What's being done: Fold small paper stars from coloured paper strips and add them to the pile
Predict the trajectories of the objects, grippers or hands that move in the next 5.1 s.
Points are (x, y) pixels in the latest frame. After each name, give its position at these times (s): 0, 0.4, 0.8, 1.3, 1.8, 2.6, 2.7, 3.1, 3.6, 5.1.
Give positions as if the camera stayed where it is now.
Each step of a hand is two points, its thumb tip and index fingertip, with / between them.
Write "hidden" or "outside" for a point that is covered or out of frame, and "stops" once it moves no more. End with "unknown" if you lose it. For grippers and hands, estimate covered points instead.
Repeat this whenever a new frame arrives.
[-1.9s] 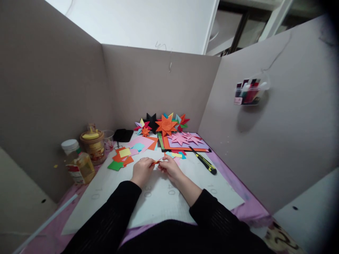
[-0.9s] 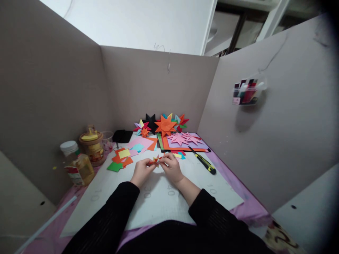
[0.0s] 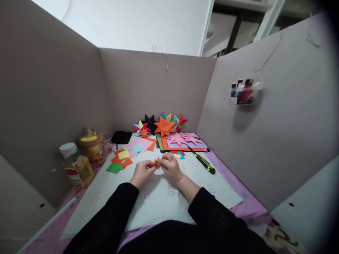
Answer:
left hand: (157, 166)/(156, 169) (158, 168)/(156, 171) (158, 163)/(155, 166) (154, 160)/(150, 167) (156, 161)/(154, 164) (156, 165)/(156, 166) (156, 166)/(156, 166) (155, 166)/(157, 165) (155, 166)/(157, 165) (153, 167)/(155, 162)
right hand: (160, 163)/(157, 164) (161, 164)/(157, 166) (158, 161)/(160, 153) (157, 164)/(159, 155) (158, 163)/(160, 155) (158, 163)/(158, 162) (158, 164)/(157, 164) (158, 165)/(156, 164) (158, 164)/(156, 164) (159, 166)/(154, 166)

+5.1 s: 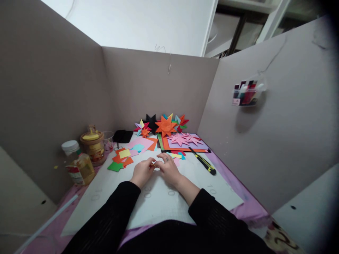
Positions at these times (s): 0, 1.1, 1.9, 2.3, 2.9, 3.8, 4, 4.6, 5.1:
right hand: (160, 165)/(154, 165) (162, 163)/(157, 160) (162, 162)/(157, 158) (162, 162)/(156, 160) (160, 164)/(158, 162) (160, 163)/(157, 164) (160, 164)/(155, 163) (158, 166)/(155, 166) (158, 167)/(154, 167)

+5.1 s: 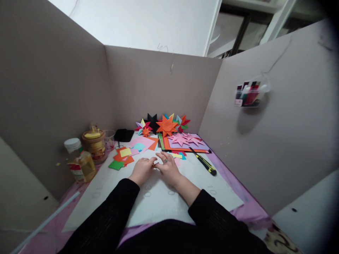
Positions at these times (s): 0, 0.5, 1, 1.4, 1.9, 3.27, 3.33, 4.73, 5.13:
small multicoloured paper star: (154, 165) (153, 163) (156, 162) (157, 162) (158, 160) (157, 162) (157, 162) (160, 158) (160, 159)
right hand: (158, 166)/(155, 167) (158, 165)/(156, 164) (160, 163)/(157, 164) (160, 163)/(157, 162) (162, 161)/(159, 160) (158, 163)/(161, 156) (158, 163)/(161, 156) (161, 161)/(164, 154) (161, 160)/(164, 153)

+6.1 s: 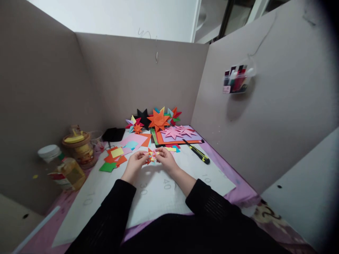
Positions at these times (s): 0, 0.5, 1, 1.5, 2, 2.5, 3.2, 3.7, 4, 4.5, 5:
right hand: (155, 155)/(156, 152) (155, 155)/(158, 161) (154, 157)/(157, 161) (158, 154)/(158, 150) (159, 152)/(158, 149) (154, 159)/(156, 149) (156, 159)/(158, 149) (155, 160)/(156, 150) (154, 160)/(155, 151) (154, 157)/(156, 160) (152, 159)/(156, 161)

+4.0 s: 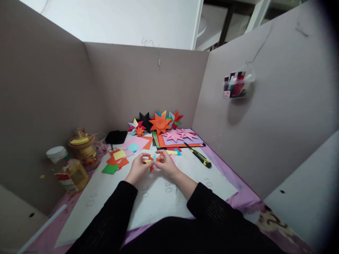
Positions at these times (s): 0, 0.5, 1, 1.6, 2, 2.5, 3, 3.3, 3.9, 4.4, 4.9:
left hand: (154, 162)/(151, 157) (153, 161)/(151, 157) (154, 160)/(150, 156) (154, 159)/(149, 155) (155, 160)/(150, 155) (156, 162)/(151, 153) (153, 159)/(147, 152) (153, 159)/(147, 153) (153, 159)/(147, 153) (150, 158)/(145, 153) (149, 157)/(146, 154)
right hand: (155, 163)/(157, 154) (155, 160)/(158, 163) (154, 161)/(157, 164) (155, 158)/(158, 161) (155, 158)/(160, 162) (156, 157)/(159, 161) (156, 158)/(160, 162) (155, 159)/(161, 163) (153, 161)/(156, 164) (153, 165)/(157, 166) (153, 160)/(156, 163)

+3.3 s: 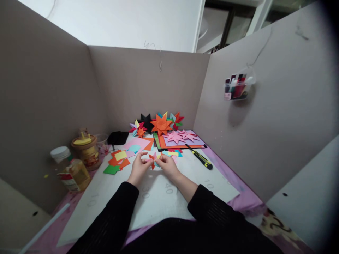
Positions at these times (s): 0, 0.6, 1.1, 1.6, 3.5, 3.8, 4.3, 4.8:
small multicoloured paper star: (155, 160) (156, 161) (154, 163) (153, 159) (147, 133) stops
left hand: (154, 160)/(148, 154) (154, 160)/(148, 154) (151, 159)/(147, 154) (150, 158)/(147, 155) (148, 159)/(150, 162) stops
right hand: (156, 160)/(162, 164) (154, 162)/(157, 165) (154, 166)/(158, 167) (154, 161)/(158, 164) (151, 135)/(151, 133) stops

